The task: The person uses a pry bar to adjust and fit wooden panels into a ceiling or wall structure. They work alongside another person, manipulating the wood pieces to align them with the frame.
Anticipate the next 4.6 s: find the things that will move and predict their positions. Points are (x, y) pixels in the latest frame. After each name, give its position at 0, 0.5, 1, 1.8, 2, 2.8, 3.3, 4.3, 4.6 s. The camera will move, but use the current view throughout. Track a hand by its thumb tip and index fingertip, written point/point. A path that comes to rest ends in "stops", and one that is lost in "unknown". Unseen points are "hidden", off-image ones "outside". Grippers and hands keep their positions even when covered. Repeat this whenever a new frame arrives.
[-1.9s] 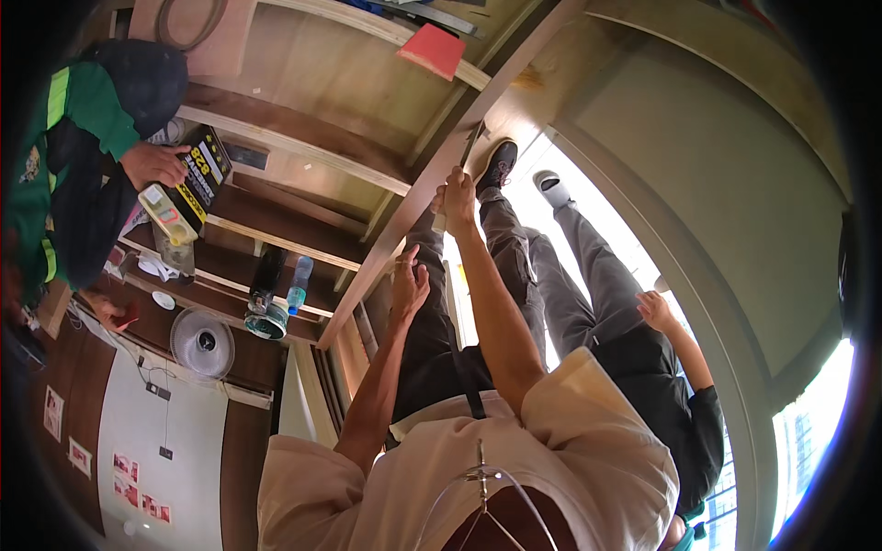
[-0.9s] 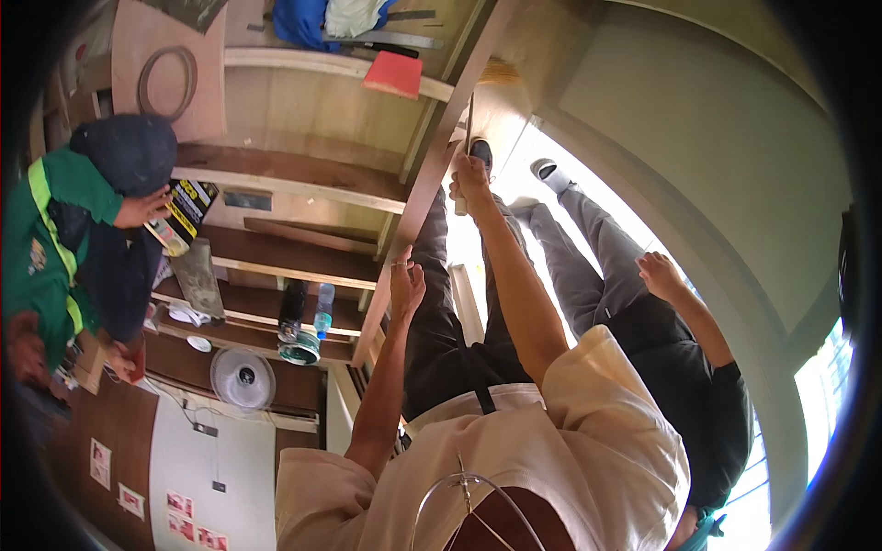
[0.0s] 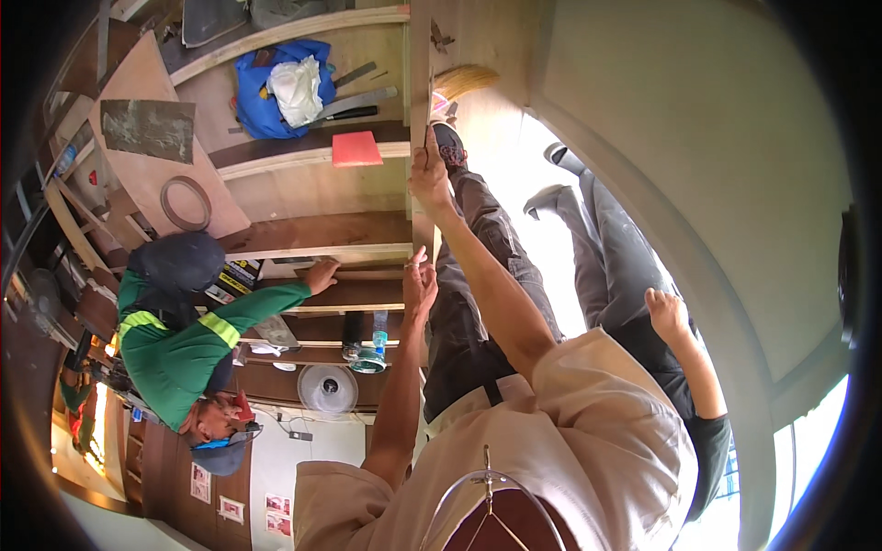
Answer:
metal file with a cream handle: (427, 138) (426, 127) (431, 124) (433, 189) (431, 220) (438, 228) (439, 232) (437, 253) (441, 247)
left hand: (430, 266)/(423, 247) (427, 261)/(422, 242) (430, 247)/(427, 229) (440, 281)/(435, 266) (438, 299)/(433, 286) (430, 333)/(428, 322) stops
right hand: (422, 150)/(431, 129) (421, 126)/(430, 105) (426, 126)/(439, 100) (576, 188)/(576, 169) (568, 193)/(572, 175) (545, 199)/(550, 193) (429, 197)/(432, 208) (434, 247)/(434, 260) (439, 244)/(438, 257)

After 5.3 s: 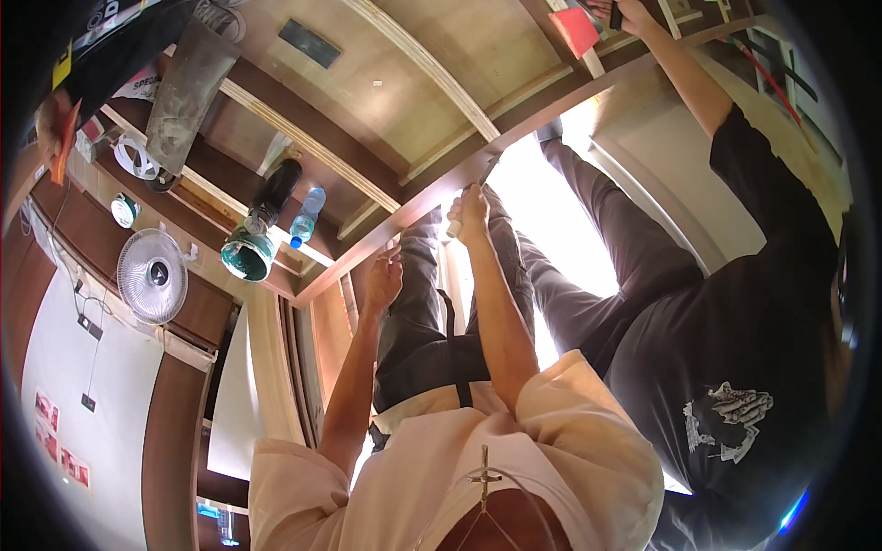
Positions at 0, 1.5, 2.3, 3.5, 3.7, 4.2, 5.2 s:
metal file with a cream handle: (478, 187) (474, 172) (496, 162) (471, 179) (496, 173) (552, 127) (578, 104)
left hand: (395, 264)/(394, 247) (400, 261)/(396, 246) (408, 249)/(407, 234) (406, 242)/(405, 232) (403, 241)/(403, 231) (390, 231)/(386, 220) (452, 200)/(447, 189)
right hand: (475, 179)/(465, 191) (475, 166)/(469, 180) (499, 154)/(493, 165) (691, 232)/(695, 231) (687, 206)/(689, 208) (545, 123)/(542, 117) (580, 99)/(579, 94)

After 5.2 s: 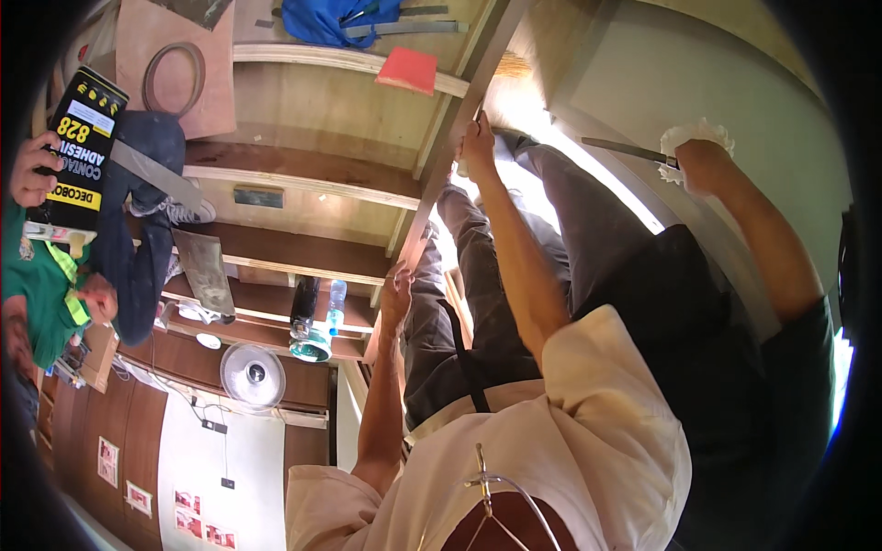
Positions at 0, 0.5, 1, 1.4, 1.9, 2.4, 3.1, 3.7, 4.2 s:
metal file with a cream handle: (475, 124) (460, 155) (451, 184) (458, 236) (430, 256) (432, 248) stops
left hand: (406, 277)/(404, 265) (415, 279)/(414, 267) (413, 297)/(411, 284) (391, 329)/(389, 317) (413, 338)/(409, 328) (421, 337)/(420, 326) (423, 339)/(420, 328) (426, 338)/(423, 327) (430, 331)/(426, 322)
right hand: (472, 121)/(474, 110) (457, 155)/(455, 149) (449, 187)/(447, 180) (455, 239)/(453, 247) (428, 255)/(424, 263) (424, 245)/(426, 254) stops

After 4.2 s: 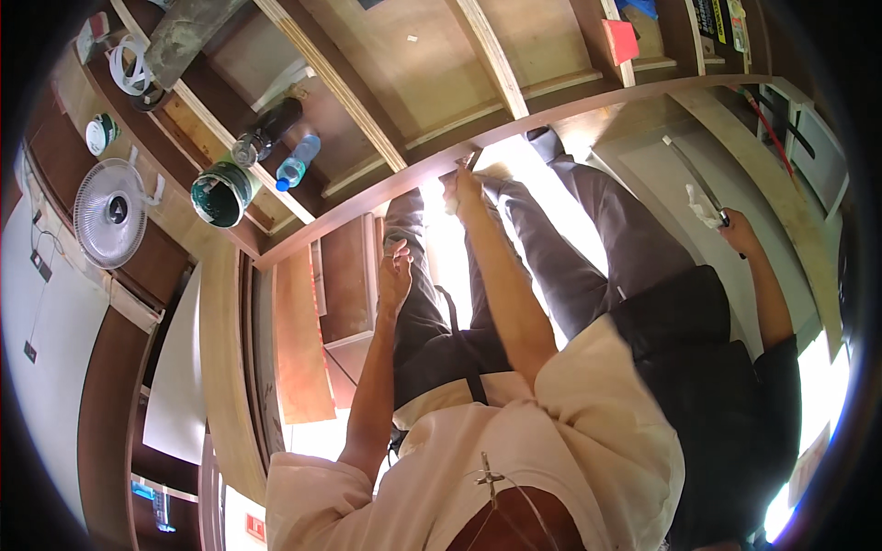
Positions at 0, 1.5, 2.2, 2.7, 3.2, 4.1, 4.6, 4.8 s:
metal file with a cream handle: (467, 169) (457, 170) (442, 178) (423, 192) (423, 195) (454, 225) (464, 189) (460, 194)
left hand: (409, 255)/(407, 242) (418, 245)/(417, 233) (390, 253)/(389, 240) (400, 260)/(397, 244) (385, 259)/(384, 245) (412, 227)/(409, 214) (388, 237)/(386, 227) (389, 238)/(385, 226)
right hand: (461, 159)/(459, 168) (450, 161)/(449, 170) (440, 176)/(434, 186) (420, 177)/(418, 189) (415, 184)/(412, 197) (461, 207)/(461, 222) (461, 188)/(461, 201) (445, 188)/(445, 195)

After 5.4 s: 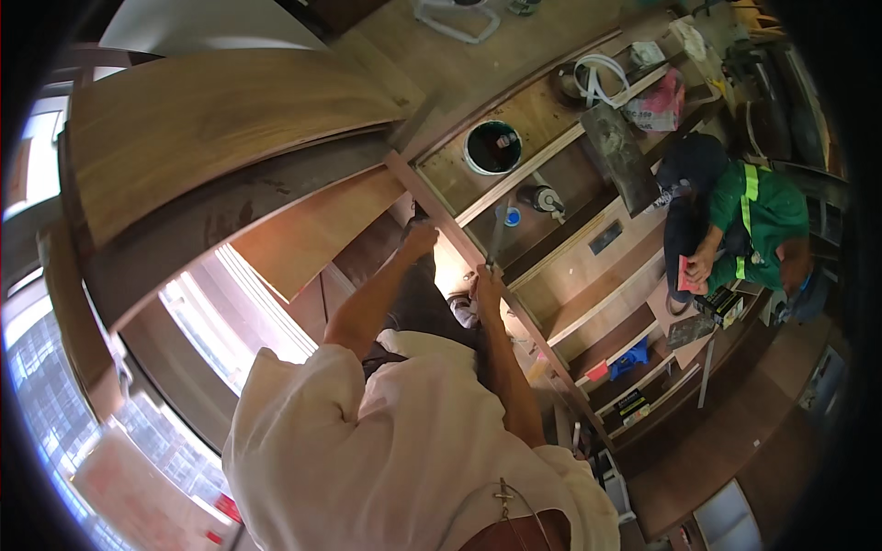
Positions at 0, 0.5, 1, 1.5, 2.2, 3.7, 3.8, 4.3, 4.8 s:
metal file with a cream handle: (492, 255) (416, 179) (407, 177) (399, 177) (398, 183) (420, 185) stops
left hand: (435, 233)/(435, 227) (410, 135)/(414, 136) (431, 151)/(434, 155) (430, 152)/(432, 146) (425, 154)/(425, 149) (389, 161)/(397, 165) (391, 159)/(400, 163) stops
right hand: (478, 267)/(480, 270) (407, 188)/(409, 196) (395, 182)/(398, 189) (386, 182)/(388, 188) (386, 188)/(389, 193) (427, 195)/(435, 190) stops

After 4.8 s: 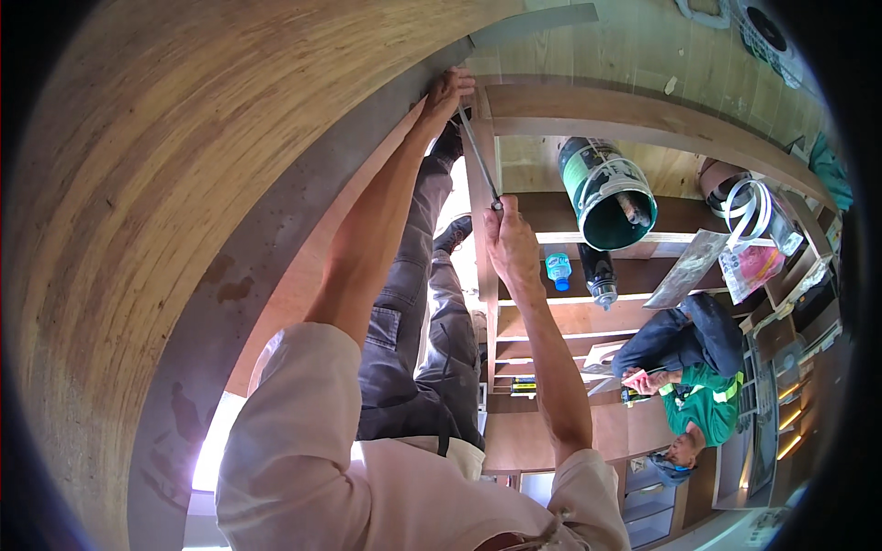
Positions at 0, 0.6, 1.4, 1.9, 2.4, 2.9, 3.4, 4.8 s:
metal file with a cream handle: (489, 186) (490, 187) (488, 181) (482, 178) (466, 173) (476, 185) (469, 197) (471, 195)
left hand: (452, 66)/(469, 72) (454, 64)/(471, 70) (457, 62)/(468, 64) (461, 74)/(464, 74) (450, 71)/(456, 76) (462, 70)/(468, 71) (452, 105)/(452, 97) (460, 121)/(459, 118)
right hand: (489, 214)/(503, 202) (490, 212)/(503, 206) (487, 206)/(501, 197) (473, 201)/(489, 200) (467, 193)/(483, 194) (472, 201)/(485, 203) (471, 213)/(487, 213) (472, 222)/(485, 218)

